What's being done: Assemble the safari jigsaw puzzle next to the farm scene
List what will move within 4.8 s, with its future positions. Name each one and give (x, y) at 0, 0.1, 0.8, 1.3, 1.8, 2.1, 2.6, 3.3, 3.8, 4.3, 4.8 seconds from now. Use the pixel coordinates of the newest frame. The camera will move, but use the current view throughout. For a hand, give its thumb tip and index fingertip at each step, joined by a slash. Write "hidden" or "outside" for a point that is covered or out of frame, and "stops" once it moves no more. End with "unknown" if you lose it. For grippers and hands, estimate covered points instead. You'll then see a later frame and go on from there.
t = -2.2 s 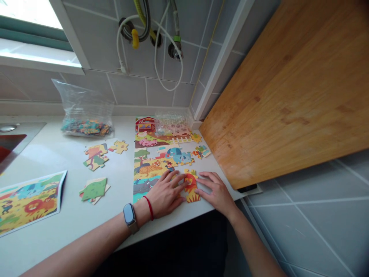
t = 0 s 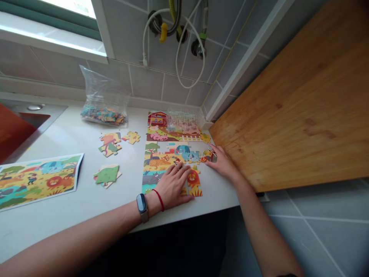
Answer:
yellow lion cub puzzle piece: (206, 158) (208, 158) (209, 157) (207, 164) (204, 173) (204, 173) (201, 171) (201, 172) (204, 171) stops
left hand: (194, 198)/(192, 171) (194, 198)/(192, 173) (193, 198)/(191, 177) (194, 198)/(191, 176) (194, 198)/(191, 176) (194, 198)/(191, 177) (194, 198)/(191, 177) (194, 198)/(191, 178) (196, 201)/(192, 178) (197, 208)/(189, 208) (195, 209)/(188, 208)
right hand: (207, 162)/(207, 145) (208, 163)/(206, 149) (209, 162)/(206, 153) (206, 158)/(204, 156) (202, 165)/(202, 164) (204, 164)/(204, 164) (202, 175)/(198, 168) (201, 177)/(196, 168) (216, 178)/(211, 174) (218, 176)/(213, 175) (221, 177)/(212, 185)

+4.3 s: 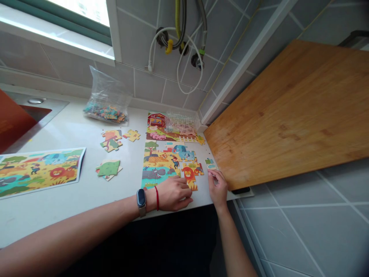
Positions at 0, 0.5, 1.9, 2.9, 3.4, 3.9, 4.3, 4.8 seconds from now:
green treetop puzzle piece: (108, 168) (108, 168) hidden (87, 163) (94, 159) stops
cream puzzle piece with green and teal patches: (115, 173) (115, 173) (115, 173) (115, 173) (115, 173) (113, 170) (131, 172) (189, 173)
left hand: (192, 199)/(185, 200) (190, 201)/(183, 200) (136, 164)/(136, 157) (91, 172)/(88, 163) (106, 169)/(99, 162) (111, 175)/(109, 165) (128, 177)/(130, 172) (189, 175)/(187, 169)
right hand: (210, 173)/(206, 172) (213, 173)/(205, 181) (208, 173)/(203, 179) (207, 174)/(203, 179) (207, 175)/(203, 178) (207, 174)/(203, 178) (207, 175)/(203, 177) (209, 175)/(206, 170)

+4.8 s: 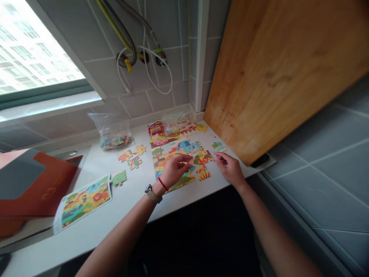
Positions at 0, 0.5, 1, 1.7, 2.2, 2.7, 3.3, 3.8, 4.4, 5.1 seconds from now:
cream puzzle piece with green and teal patches: (192, 164) (215, 163) (214, 162) (218, 167) (219, 170) (213, 165) (211, 165) (213, 167) (213, 168) (215, 163)
left hand: (193, 165)/(191, 160) (206, 167)/(204, 163) (196, 168)/(199, 168) (197, 168)/(200, 169) (197, 168)/(201, 168) (191, 162)/(197, 161) (203, 180)/(201, 171) (203, 180)/(200, 170) (202, 180)/(200, 170) (198, 170)/(199, 169)
right hand: (215, 158)/(212, 155) (217, 164)/(213, 157) (218, 160)/(214, 155) (220, 155)/(213, 153) (224, 175)/(215, 165) (218, 170)/(212, 163) (219, 169)/(211, 161) (219, 169)/(218, 162) (217, 170)/(220, 163) (218, 159)/(221, 155)

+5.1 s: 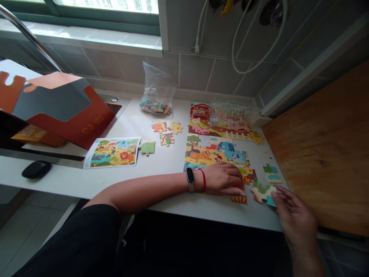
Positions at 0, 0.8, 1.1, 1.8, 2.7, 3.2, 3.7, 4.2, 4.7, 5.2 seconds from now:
big lion puzzle section: (238, 192) (238, 192) (235, 186) (235, 184) (236, 184) (237, 186) (238, 185) (240, 186) (238, 186) (234, 180)
left hand: (246, 196)/(240, 189) (203, 159)/(202, 164) (209, 187)/(215, 172) (207, 190)/(217, 173) (207, 191)/(215, 173) (207, 189)/(216, 172) (206, 196)/(216, 167) (205, 198)/(213, 169) (203, 200)/(210, 169) (159, 149)/(161, 135)
right hand: (269, 191)/(271, 184) (265, 194)/(269, 183) (235, 201)/(238, 178) (234, 198)/(234, 179) (233, 199)/(238, 171) (252, 192)/(251, 168) (252, 182)/(244, 171) (256, 183)/(248, 171) (255, 183)/(248, 174) (237, 192)/(228, 187)

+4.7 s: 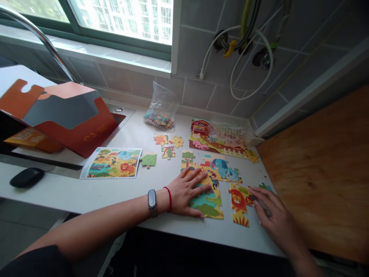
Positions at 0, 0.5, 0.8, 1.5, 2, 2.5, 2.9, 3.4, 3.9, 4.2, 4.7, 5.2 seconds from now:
green treetop puzzle piece: (149, 160) (150, 161) (150, 162) (193, 150) (202, 153) (209, 152) (201, 157) (232, 158) (217, 164) (215, 165) stops
left hand: (204, 219)/(212, 186) (162, 162)/(165, 148) (154, 166)/(155, 151) (192, 143)/(192, 136) (191, 148)/(193, 147) (188, 153)/(194, 152) (185, 157)/(193, 157) (193, 163)/(196, 165) (202, 185)/(203, 173) (199, 178)/(201, 171) (167, 154)/(169, 147) (169, 156)/(170, 149)
right hand: (255, 204)/(248, 194) (239, 212)/(230, 207) (237, 213)/(229, 207) (216, 162)/(212, 154) (205, 151)/(204, 143) (213, 148)/(212, 146) (203, 150)/(198, 150) (231, 147)/(231, 146) (216, 154)/(214, 156) (213, 156)/(213, 159) stops

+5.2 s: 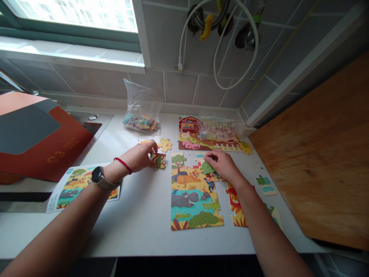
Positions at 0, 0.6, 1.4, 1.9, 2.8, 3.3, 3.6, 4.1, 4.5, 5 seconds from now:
tree branch puzzle piece: (159, 160) (187, 156) (191, 160) (189, 160) (190, 159) (190, 158) (190, 158) (196, 153) (203, 155) (209, 155)
left hand: (155, 163)/(155, 155) (183, 155)/(183, 149) (168, 157)/(183, 153) (172, 167)/(187, 165) (178, 168)/(187, 166) (179, 168)/(187, 165) (180, 168)/(187, 165) (180, 165)/(187, 159) (180, 166)/(186, 163) (180, 166)/(186, 163)
right hand: (206, 157)/(205, 159) (199, 156)/(194, 144) (194, 159)/(190, 152) (191, 163)/(189, 154) (194, 164)/(193, 149) (193, 162)/(192, 152) (197, 161)/(191, 150) (201, 153)/(197, 145) (207, 151)/(205, 141) (208, 151)/(207, 145)

